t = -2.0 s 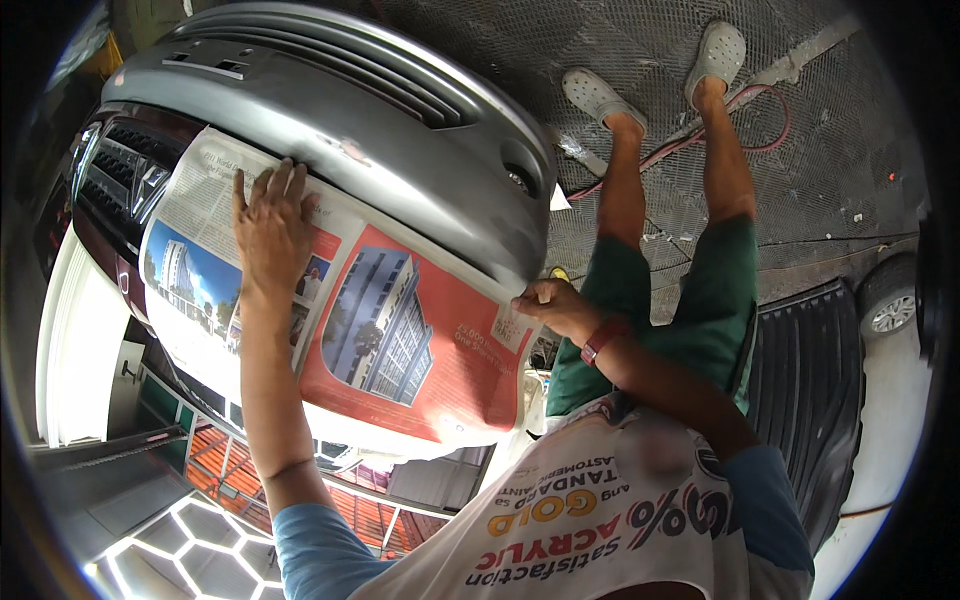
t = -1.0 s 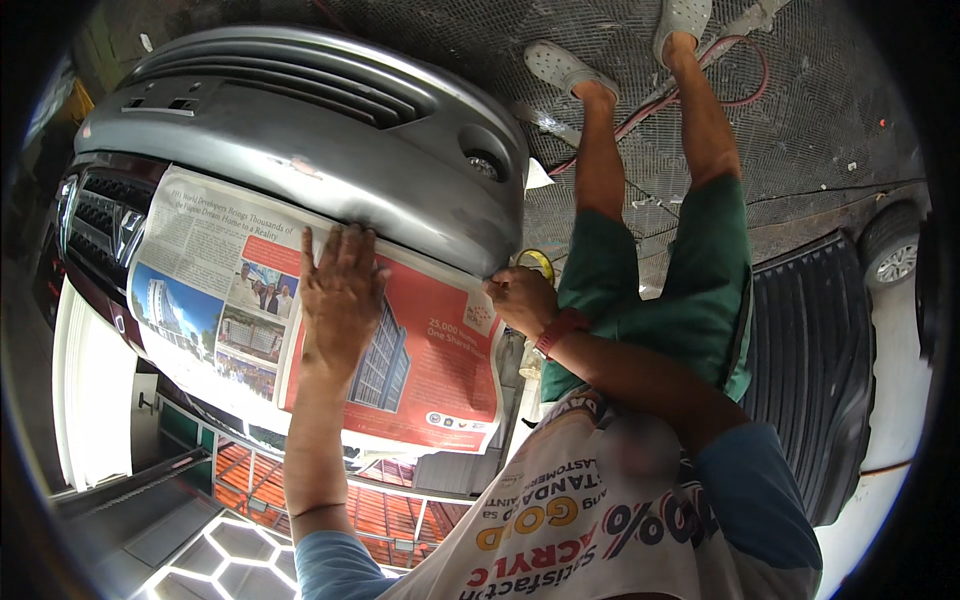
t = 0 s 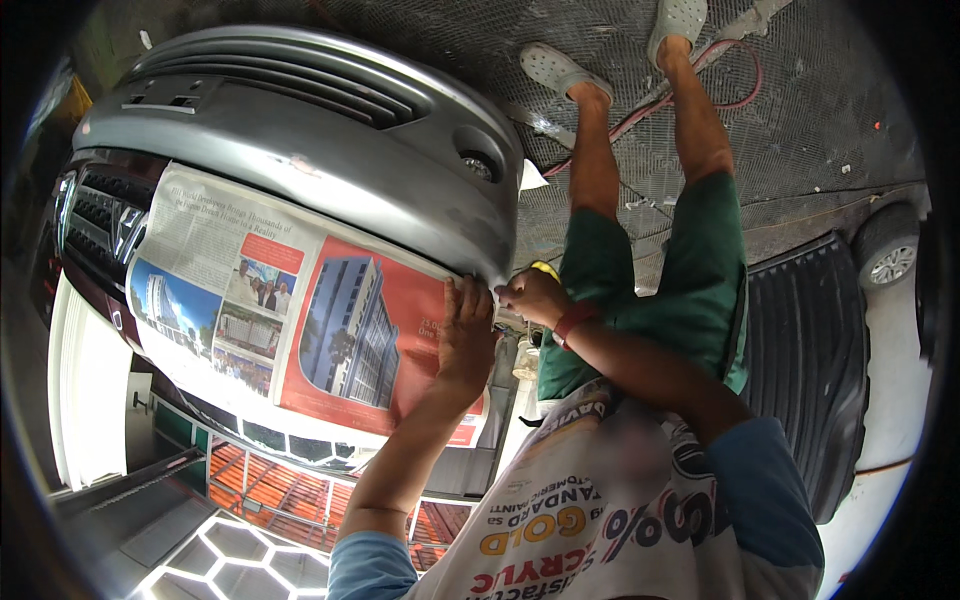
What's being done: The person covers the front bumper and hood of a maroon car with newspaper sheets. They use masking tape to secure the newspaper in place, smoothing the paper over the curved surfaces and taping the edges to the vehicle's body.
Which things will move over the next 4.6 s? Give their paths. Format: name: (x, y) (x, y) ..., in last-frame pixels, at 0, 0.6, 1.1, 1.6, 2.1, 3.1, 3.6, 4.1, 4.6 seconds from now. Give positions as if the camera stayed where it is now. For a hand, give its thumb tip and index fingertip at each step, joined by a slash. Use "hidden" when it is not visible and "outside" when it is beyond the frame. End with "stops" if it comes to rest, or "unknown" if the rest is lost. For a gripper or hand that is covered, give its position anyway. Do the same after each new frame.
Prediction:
masking tape roll: (542, 274) (657, 216) (620, 322) (512, 466) (433, 568) (261, 394) (246, 413) (347, 460) (429, 465)
newspaper sheet with red advert: (305, 312) (299, 340) stops
left hand: (498, 332)/(487, 287) (514, 350)/(505, 308) (607, 333)/(600, 293) (422, 479)/(417, 468) (293, 403)/(302, 406) (292, 401)/(298, 415) (285, 413)/(291, 379) (494, 297)/(521, 258) (470, 283)/(488, 281)
right hand: (493, 290)/(508, 303) (638, 175)/(628, 195) (614, 366)/(576, 294) (509, 445)/(527, 414) (443, 562)/(461, 546) (264, 406)/(279, 361) (243, 426)/(233, 390) (348, 465)/(357, 448) (446, 454)/(467, 446)

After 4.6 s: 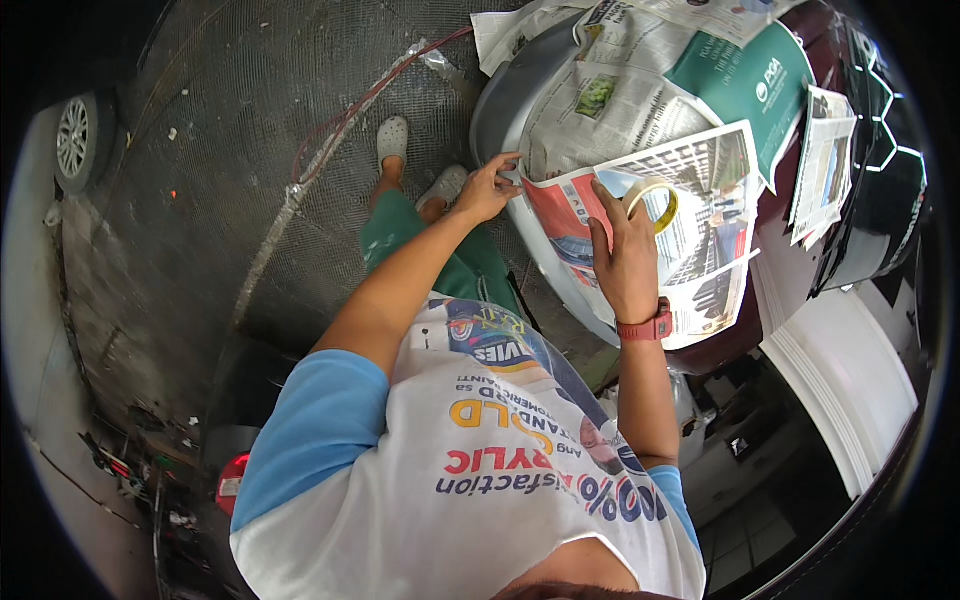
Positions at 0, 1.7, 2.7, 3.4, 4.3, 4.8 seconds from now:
masking tape roll: (653, 207) hidden (542, 168) hidden hidden (633, 269)
left hand: (520, 191)/(518, 158) (530, 158)/(531, 151) (534, 139)/(528, 144) (547, 146)/(533, 147) (572, 146)/(535, 133) (633, 200)/(624, 140)
right hand: (600, 222)/(599, 182) (534, 179)/(505, 153) (547, 177)/(542, 162) (583, 151)/(591, 151) (697, 158)/(695, 159) (635, 266)/(634, 260)

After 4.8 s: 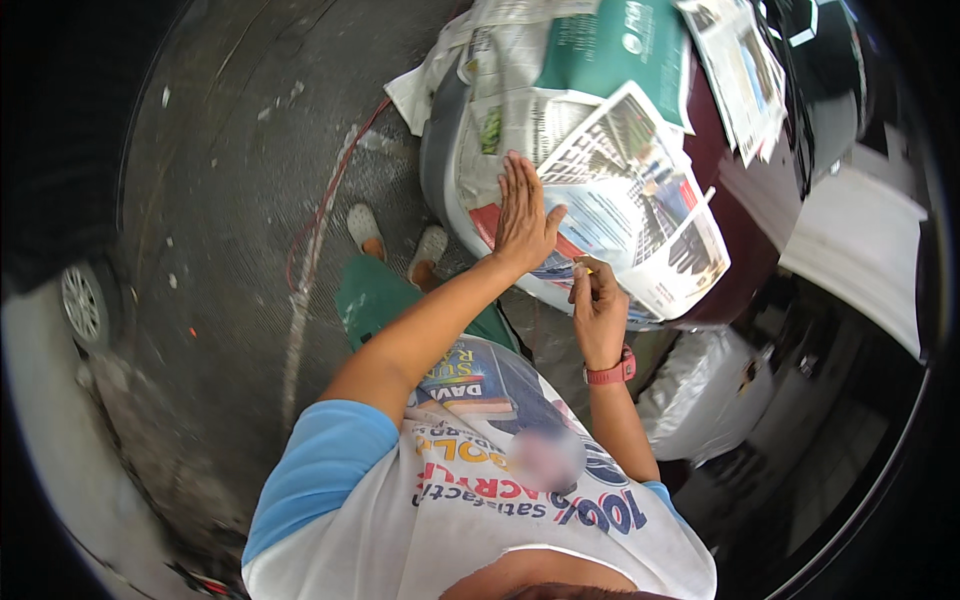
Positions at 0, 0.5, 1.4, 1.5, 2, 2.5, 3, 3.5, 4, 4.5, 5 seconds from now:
masking tape roll: (582, 271) (581, 299) (593, 336) (583, 334) (595, 320) (569, 302) (543, 328) (683, 311) (608, 390) (637, 372) (665, 353)
newspaper sheet with teal and yellow adverts: (738, 72) (738, 72) (738, 72) (738, 72) (738, 72) (738, 72) (733, 81) (770, 151) (696, 310) (636, 358) (751, 295)
left hand: (564, 207)/(529, 158) (478, 229)/(471, 181) (537, 177)/(528, 177) (529, 135)/(513, 127) (558, 130)/(555, 101) (675, 58)/(673, 23) (716, 37)/(707, 29) (747, 198)/(734, 173) (686, 265)/(669, 255) (646, 362)/(644, 337) (773, 231)/(752, 186)
right hand: (581, 269)/(580, 263) (574, 309)/(598, 280) (575, 347)/(575, 343) (571, 340)/(569, 337) (593, 315)/(584, 319) (571, 295)/(561, 301) (545, 318)/(536, 323) (678, 289)/(701, 294) (636, 383)/(630, 376) (567, 392)/(560, 381) (675, 346)/(675, 335)

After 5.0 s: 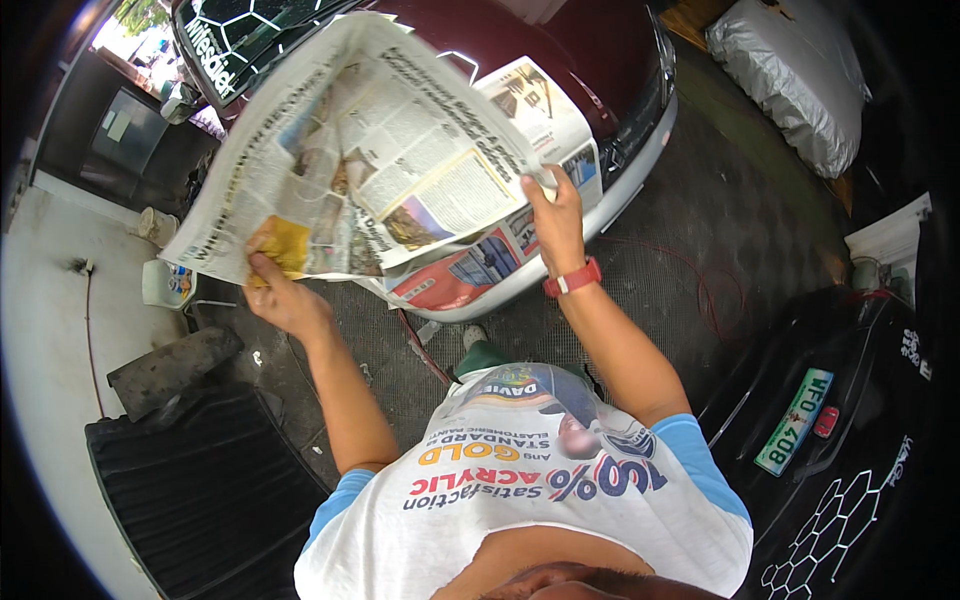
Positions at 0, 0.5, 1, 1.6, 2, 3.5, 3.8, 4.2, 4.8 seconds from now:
masking tape roll: (546, 183) hidden hidden hidden hidden (775, 376) (791, 357) (830, 327) (788, 319)
newspaper sheet with teal and yellow adverts: (360, 172) (330, 129) (326, 110) (668, 83) (748, 293) (711, 373) (722, 362) (737, 320) (720, 308)
small newspaper insert with colorful photos: hidden hidden (450, 222) (438, 234) (431, 188) (444, 92) stops
left hand: (254, 254)/(264, 240) (191, 123)/(198, 123) (231, 72)/(196, 88) (431, 230)/(440, 197) (405, 159)/(405, 125) (662, 505)/(761, 444) (769, 419)/(809, 301) (655, 311)/(652, 300) (568, 230)/(561, 221)
right hand: (529, 176)/(530, 167) (496, 4)/(499, 3) outside (831, 117)/(826, 112) (790, 464)/(794, 466) (765, 362)/(767, 356) (777, 343)/(780, 345) (818, 314)/(822, 313) (850, 267)/(853, 262)

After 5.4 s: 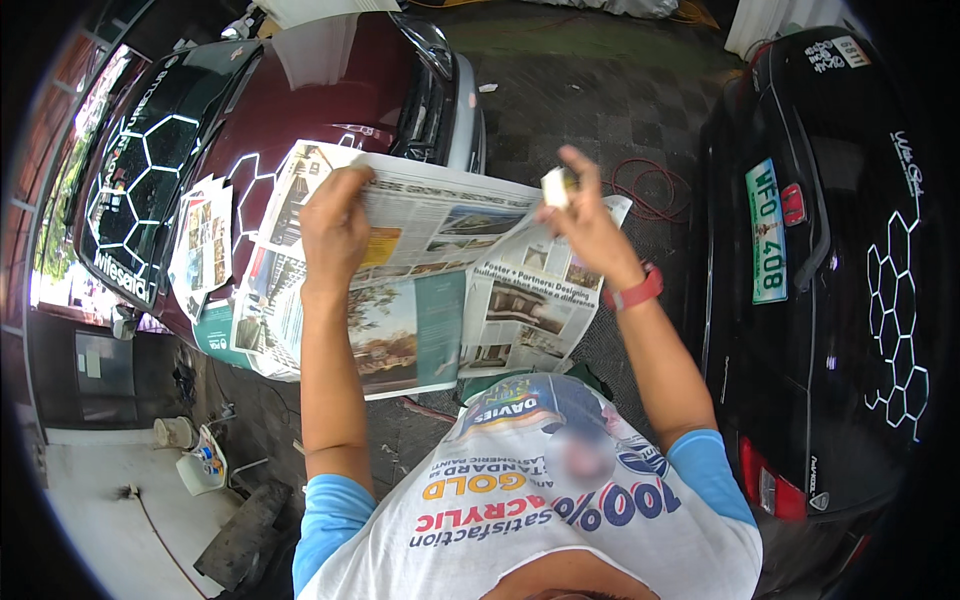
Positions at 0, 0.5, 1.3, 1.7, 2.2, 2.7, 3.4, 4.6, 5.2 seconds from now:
masking tape roll: (559, 187) (522, 242) (528, 241) (580, 247) (614, 232) hidden hidden (621, 108) (586, 100)
newspaper sheet with teal and yellow adverts: (458, 277) (537, 265) (510, 282) (489, 288) (461, 281) (432, 299) (528, 220) (484, 232) (483, 243)
left hand: (353, 190)/(360, 173) (499, 234)/(493, 229) (501, 249)/(500, 233) (451, 233)/(456, 231) (386, 220)/(388, 225) (337, 241)/(341, 240) (392, 193)/(360, 165) (428, 198)/(428, 194) (433, 208)/(417, 201)
right hand: (552, 202)/(569, 149) (515, 258)/(522, 215) (501, 238)/(528, 239) (575, 266)/(578, 224) (608, 236)/(607, 204) (577, 221)/(572, 225) (534, 152)/(551, 148) (587, 137)/(585, 112) (553, 146)/(556, 136)

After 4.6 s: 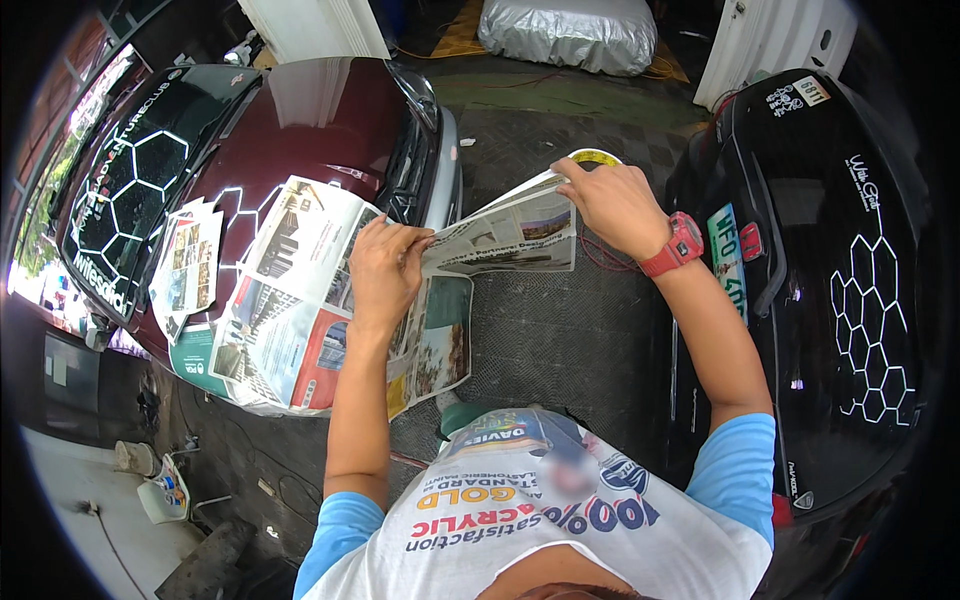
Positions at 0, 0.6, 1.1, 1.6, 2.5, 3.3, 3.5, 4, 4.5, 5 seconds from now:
masking tape roll: (594, 163) (566, 157) (526, 188) (548, 231) (453, 262) (465, 85) (465, 114) (457, 287) (428, 315) hidden
newspaper sheet with teal and yellow adverts: (473, 270) (470, 280) (455, 313) (472, 300) (520, 318) (380, 204) (352, 198) (368, 176) (379, 180) (375, 181)
left hand: (424, 238)/(424, 234) (425, 248)/(410, 242) (480, 245)/(470, 222) (472, 284)/(474, 285) (431, 350)/(397, 326) (258, 303)/(257, 307) (203, 248)/(201, 255) (392, 96)/(385, 90) (429, 135)/(423, 129) (428, 137)/(425, 132)
right hand: (564, 189)/(563, 167) (536, 196)/(539, 188) (503, 230)/(500, 214) (550, 211)/(551, 208) (450, 304)/(443, 298) (423, 115)/(433, 111) (425, 131)/(435, 131) (427, 272)/(424, 282) (400, 293)/(395, 300) (399, 290)/(391, 299)

